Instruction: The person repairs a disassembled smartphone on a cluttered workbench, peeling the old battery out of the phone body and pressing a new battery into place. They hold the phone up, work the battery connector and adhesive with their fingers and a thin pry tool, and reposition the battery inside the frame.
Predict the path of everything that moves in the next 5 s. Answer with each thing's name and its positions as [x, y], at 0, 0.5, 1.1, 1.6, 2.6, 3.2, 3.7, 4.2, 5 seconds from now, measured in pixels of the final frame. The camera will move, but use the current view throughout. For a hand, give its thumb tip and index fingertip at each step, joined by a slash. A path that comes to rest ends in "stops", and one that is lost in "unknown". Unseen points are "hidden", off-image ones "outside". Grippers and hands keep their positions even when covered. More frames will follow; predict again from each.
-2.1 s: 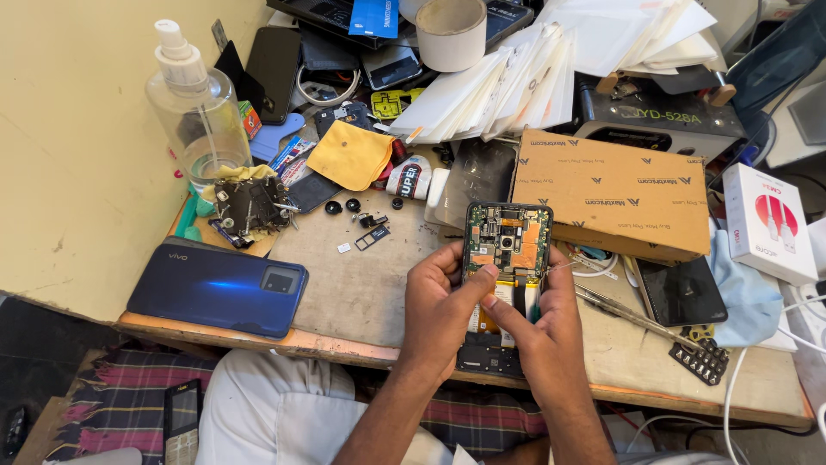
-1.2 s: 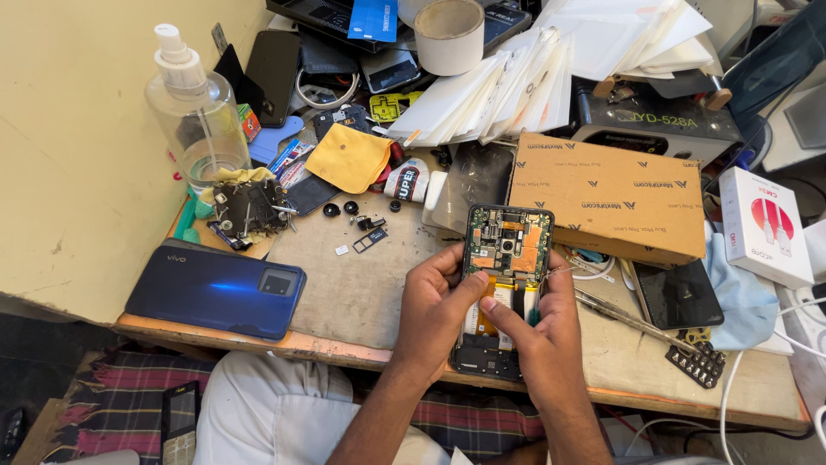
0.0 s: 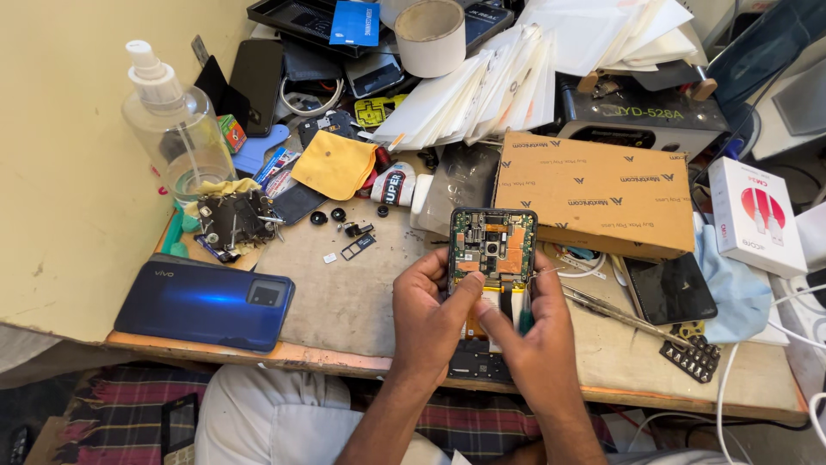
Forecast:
opened smartphone with exposed circuit board and battery: [489, 293] [497, 291] [508, 295] [510, 299] [511, 303] stops
left hand: [480, 274]/[481, 256] [498, 286]/[487, 252] [527, 312]/[495, 256] [525, 306]/[505, 266] [523, 311]/[501, 263] [520, 312]/[499, 261] [519, 315]/[498, 263] [520, 313]/[497, 262] [518, 320]/[498, 266]
right hand: [484, 302]/[509, 247] [513, 283]/[510, 255] [530, 286]/[522, 263] [532, 295]/[527, 268] [531, 293]/[522, 273] [545, 296]/[531, 275] [547, 300]/[533, 277] [532, 302]/[529, 277] [529, 300]/[522, 281]

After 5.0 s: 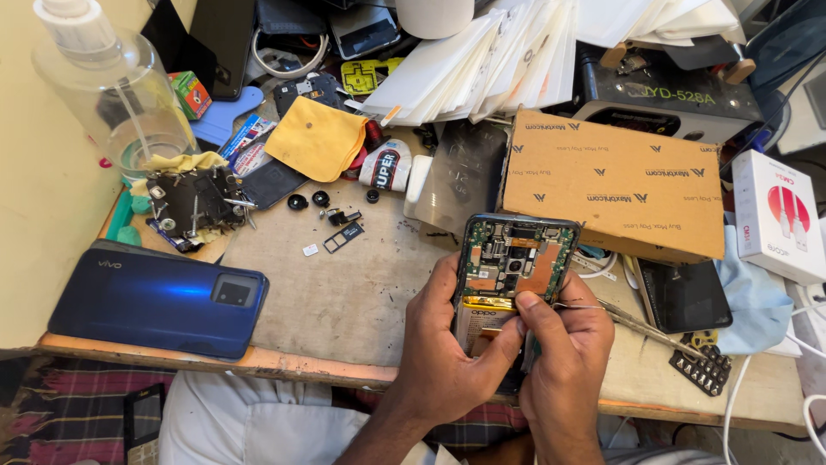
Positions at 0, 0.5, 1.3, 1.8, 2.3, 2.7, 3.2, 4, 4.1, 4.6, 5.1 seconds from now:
opened smartphone with exposed circuit board and battery: [505, 304] [502, 299] [511, 293] [512, 299] [508, 301] [505, 302] [515, 303] [511, 318] [510, 319] [518, 307] [527, 308]
left hand: [516, 320]/[498, 260] [517, 312]/[495, 254] [517, 367]/[492, 229] [501, 303]/[501, 256] [497, 300]/[498, 275] [495, 296]/[495, 271] [494, 304]/[504, 269] [491, 310]/[488, 296] [488, 310]/[486, 297] [492, 302]/[506, 275] [502, 318]/[506, 254]
right hand: [527, 296]/[520, 274] [537, 295]/[526, 266] [542, 285]/[535, 263] [536, 289]/[530, 267] [526, 302]/[526, 269] [485, 328]/[520, 266] [495, 327]/[530, 273] [490, 344]/[526, 287] [489, 345]/[525, 288] [506, 320]/[530, 265] [526, 318]/[539, 273]

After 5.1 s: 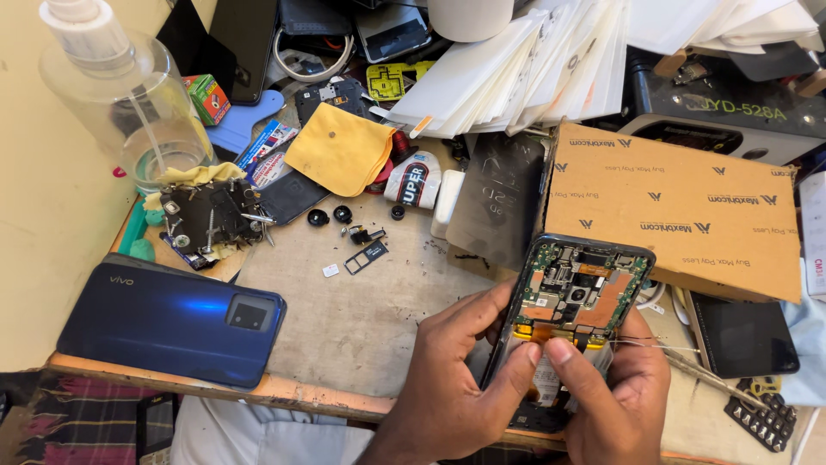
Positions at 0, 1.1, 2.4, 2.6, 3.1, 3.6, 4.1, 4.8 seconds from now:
opened smartphone with exposed circuit board and battery: [558, 336] [559, 337] [558, 339] [560, 341] [557, 337] [547, 339] [537, 336] [538, 339]
left hand: [532, 348]/[538, 278] [530, 347]/[540, 291] [530, 346]/[542, 299] [531, 349]/[537, 296] [533, 339]/[545, 316] [522, 330]/[521, 320] [509, 323]/[518, 306] [515, 329]/[517, 315]
right hand: [555, 345]/[569, 295] [549, 334]/[562, 306] [548, 335]/[558, 303] [551, 336]/[561, 307] [551, 333]/[561, 304] [532, 349]/[545, 300] [509, 356]/[547, 294] [504, 350]/[549, 302]

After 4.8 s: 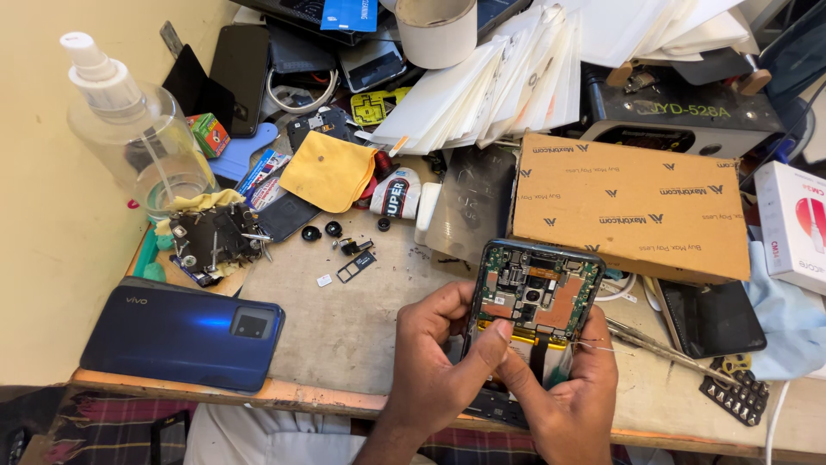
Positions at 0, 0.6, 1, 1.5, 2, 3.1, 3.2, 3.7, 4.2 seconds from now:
opened smartphone with exposed circuit board and battery: [528, 336] [523, 339] [521, 340] [521, 341] [515, 334] [529, 334] [534, 337] [562, 355] [559, 357]
left hand: [504, 327]/[506, 313] [503, 328]/[503, 308] [499, 329]/[505, 303] [499, 330]/[502, 311] [491, 319]/[494, 299] [497, 354]/[489, 303] [506, 360]/[493, 304] [528, 382]/[512, 331] [525, 383]/[509, 346]
right hand: [498, 349]/[537, 300] [493, 352]/[534, 305] [492, 357]/[532, 308] [498, 356]/[533, 306] [508, 354]/[546, 286] [534, 372]/[552, 335] [542, 380]/[555, 343] [567, 394]/[562, 372] [570, 421]/[565, 383]

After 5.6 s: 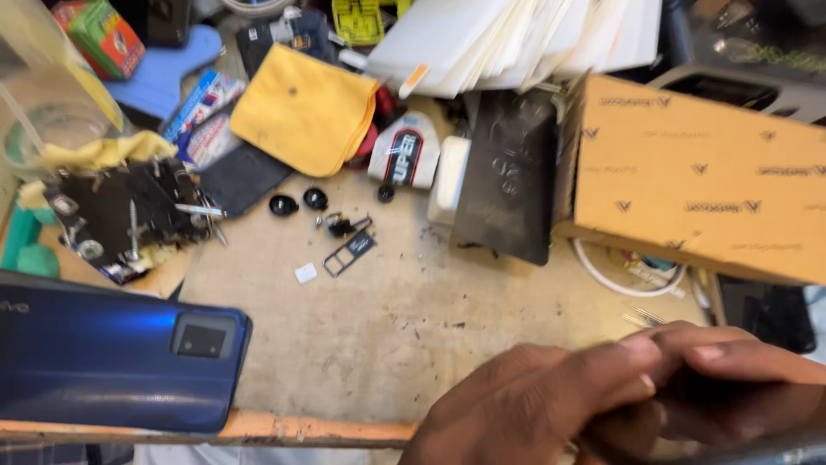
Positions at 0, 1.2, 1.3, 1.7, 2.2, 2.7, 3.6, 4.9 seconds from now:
opened smartphone with exposed circuit board and battery: [710, 426] [704, 401] [703, 402] [695, 398] [693, 396] [687, 397] [669, 345] [634, 319]
left hand: [644, 418]/[644, 340] [609, 439]/[615, 357] [610, 437]/[614, 357] [626, 428]/[600, 351] [616, 412]/[596, 355] [606, 401]/[586, 357] [596, 375]/[583, 333] [533, 366]/[559, 300]
right hand: [693, 408]/[675, 346] [618, 376]/[665, 334] [596, 370]/[660, 340] [591, 380]/[655, 351] [593, 371]/[643, 345] [613, 395]/[640, 350] [637, 373]/[667, 358] [561, 359]/[781, 316]

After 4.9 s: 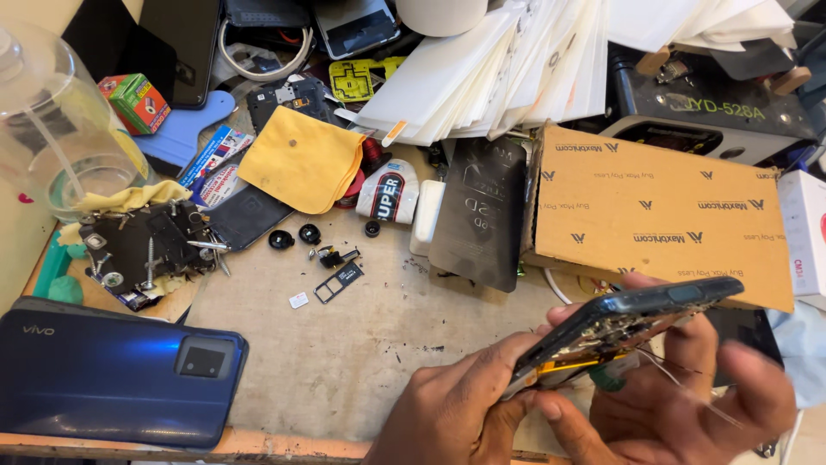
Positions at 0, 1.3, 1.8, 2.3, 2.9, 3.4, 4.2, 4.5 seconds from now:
opened smartphone with exposed circuit board and battery: [607, 342] [656, 392] [659, 402] [663, 413] [615, 365] [580, 325] [552, 306] [527, 297]
left hand: [518, 392]/[538, 326] [509, 412]/[544, 373] [512, 424]/[541, 380] [508, 431]/[537, 387] [540, 401]/[536, 353] [546, 334]/[542, 314] [531, 290]/[532, 284] [503, 274]/[507, 262]
right hand: [540, 382]/[730, 336] [574, 402]/[612, 362] [569, 407]/[617, 374] [590, 410]/[613, 380] [576, 380]/[589, 350] [565, 326]/[580, 299] [541, 289]/[547, 261] [558, 280]/[540, 243]

